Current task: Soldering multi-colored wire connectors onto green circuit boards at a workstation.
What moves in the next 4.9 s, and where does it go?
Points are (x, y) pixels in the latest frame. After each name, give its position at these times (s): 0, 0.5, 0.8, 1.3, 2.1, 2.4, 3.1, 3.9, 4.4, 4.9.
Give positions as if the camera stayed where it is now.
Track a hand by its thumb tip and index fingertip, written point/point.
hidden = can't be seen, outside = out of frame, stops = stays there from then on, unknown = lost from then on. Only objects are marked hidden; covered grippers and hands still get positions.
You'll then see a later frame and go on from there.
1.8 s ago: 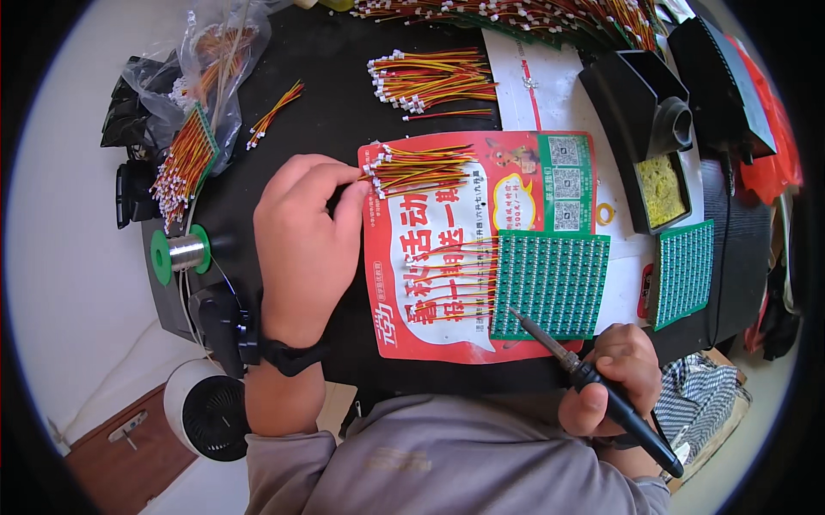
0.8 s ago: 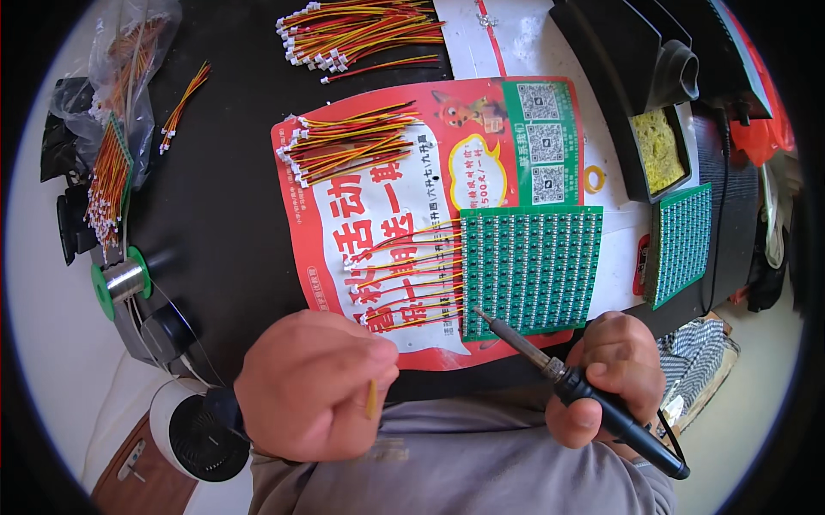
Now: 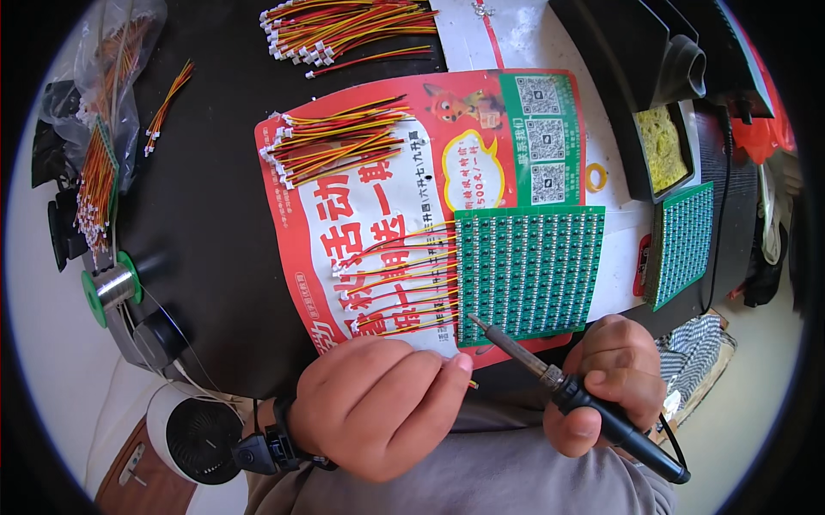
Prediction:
left hand: (445, 372)/(463, 362) (431, 361)/(447, 343) (432, 359)/(444, 337) (436, 352)/(447, 334) (435, 356)/(445, 333) (437, 357)/(445, 346) (434, 357)/(443, 337) (436, 356)/(445, 340) (432, 359)/(449, 336) (441, 352)/(447, 341)
right hand: (535, 424)/(594, 378) (540, 419)/(587, 382) (541, 421)/(586, 386) (530, 425)/(581, 384) (556, 437)/(589, 387) (549, 436)/(588, 383) (529, 425)/(581, 383) (546, 434)/(586, 382) (552, 444)/(593, 385) (541, 433)/(584, 380)

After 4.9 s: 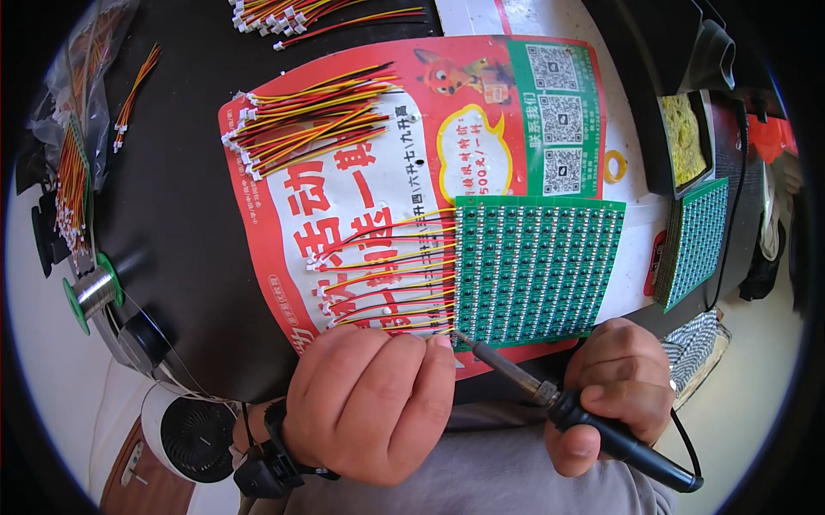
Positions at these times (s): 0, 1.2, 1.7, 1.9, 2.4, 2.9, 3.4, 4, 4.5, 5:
black soldering iron: (565, 408) (569, 412) (565, 413) (562, 411) (599, 418) (600, 503) (634, 422) (614, 388) (602, 389) (575, 402)
red-yellow-black wire connector: hidden (422, 338) (420, 335) (419, 334) (416, 332) (410, 332) stops
red-yellow-black wire connector: hidden hidden hidden hidden hidden hidden hidden (293, 154) (419, 434) (451, 408)
left hand: (434, 356)/(441, 346) (429, 362)/(437, 351) (425, 362)/(437, 341) (424, 363)/(436, 340) (427, 361)/(439, 338) (434, 347)/(447, 334) (266, 197)/(256, 181) (258, 195)/(248, 192) (396, 374)/(409, 386) (408, 377)/(447, 387)
right hand: (543, 451)/(591, 391) (553, 452)/(593, 394) (545, 452)/(589, 394) (539, 454)/(587, 393) (582, 494)/(626, 411) outside (593, 489)/(654, 417) (598, 463)/(646, 364) (549, 462)/(628, 383) (548, 441)/(600, 385)

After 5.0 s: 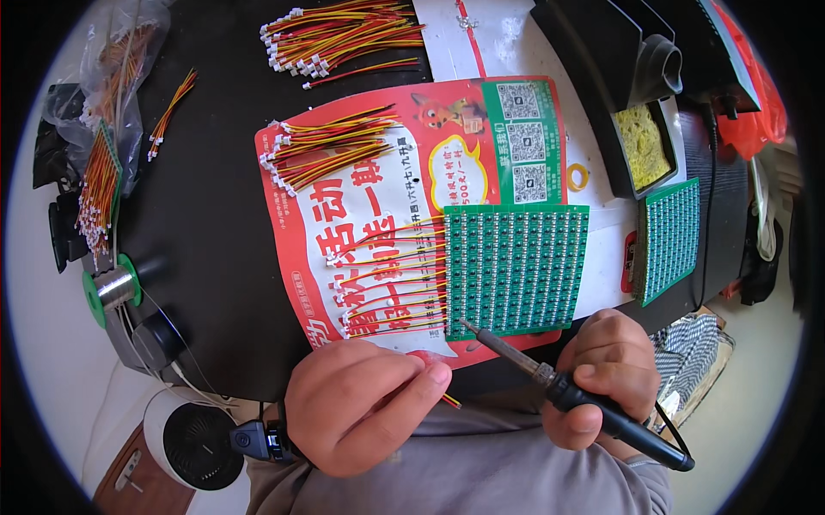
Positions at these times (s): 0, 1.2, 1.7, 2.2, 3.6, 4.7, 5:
black soldering iron: (562, 389) (548, 398) stops
red-yellow-black wire connector: (447, 398) hidden hidden hidden (446, 343) (432, 342) (431, 342)
left hand: (409, 372)/(443, 374) (407, 357)/(431, 339) (407, 356)/(429, 339) (418, 364)/(431, 339) (414, 358)/(435, 342) (407, 362)/(434, 348) (421, 367)/(433, 350)
right hand: (539, 426)/(585, 372) (546, 433)/(570, 383) (545, 438)/(571, 383) (548, 436)/(570, 382) (552, 435)/(575, 384) (544, 431)/(569, 381) (540, 432)/(565, 382)

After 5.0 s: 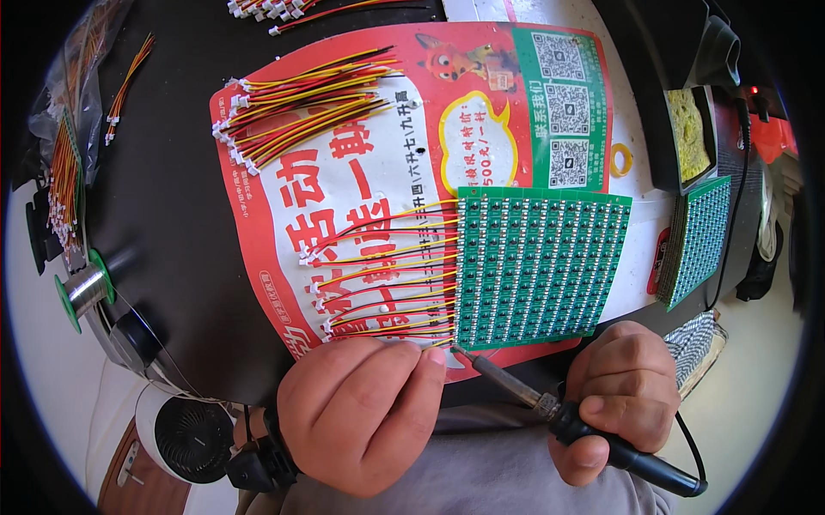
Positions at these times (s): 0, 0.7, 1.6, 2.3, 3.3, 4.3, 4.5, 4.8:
black soldering iron: (566, 420) (577, 423) (567, 432) (630, 386) (650, 326) (569, 305) stops
green circuit board: (541, 268) (541, 268) (541, 268) (541, 268) (533, 267) (512, 266) stops
left hand: (419, 371)/(435, 356) (405, 369)/(438, 352) (408, 366)/(438, 354) (402, 360)/(430, 355) (419, 362)/(436, 345) (404, 347)/(436, 332) (405, 350)/(435, 338) (403, 343)/(433, 327)
right hand: (557, 457)/(586, 399) (581, 463)/(601, 406) (563, 472)/(587, 420) (563, 489)/(647, 405) (570, 357)/(597, 357) (539, 316)/(547, 317) stops

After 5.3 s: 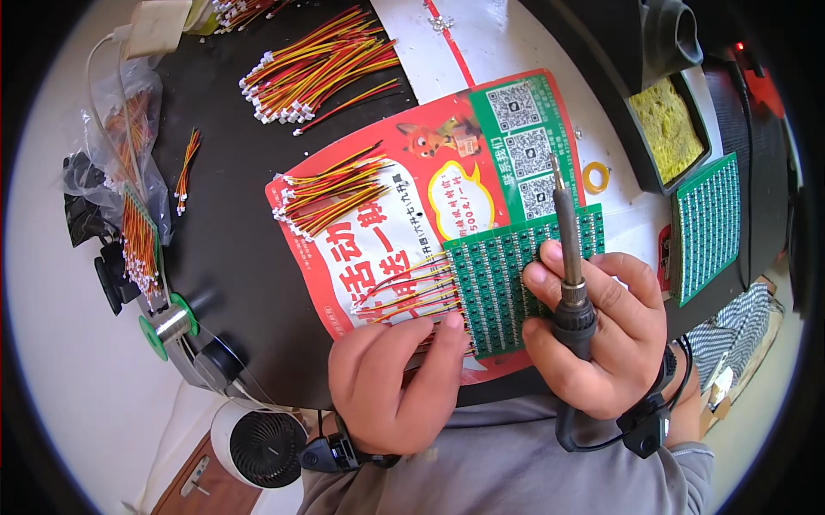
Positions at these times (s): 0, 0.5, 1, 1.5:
left hand: (442, 337)/(453, 322) (429, 333)/(434, 310) (317, 263)/(307, 248) (323, 249)/(313, 238)

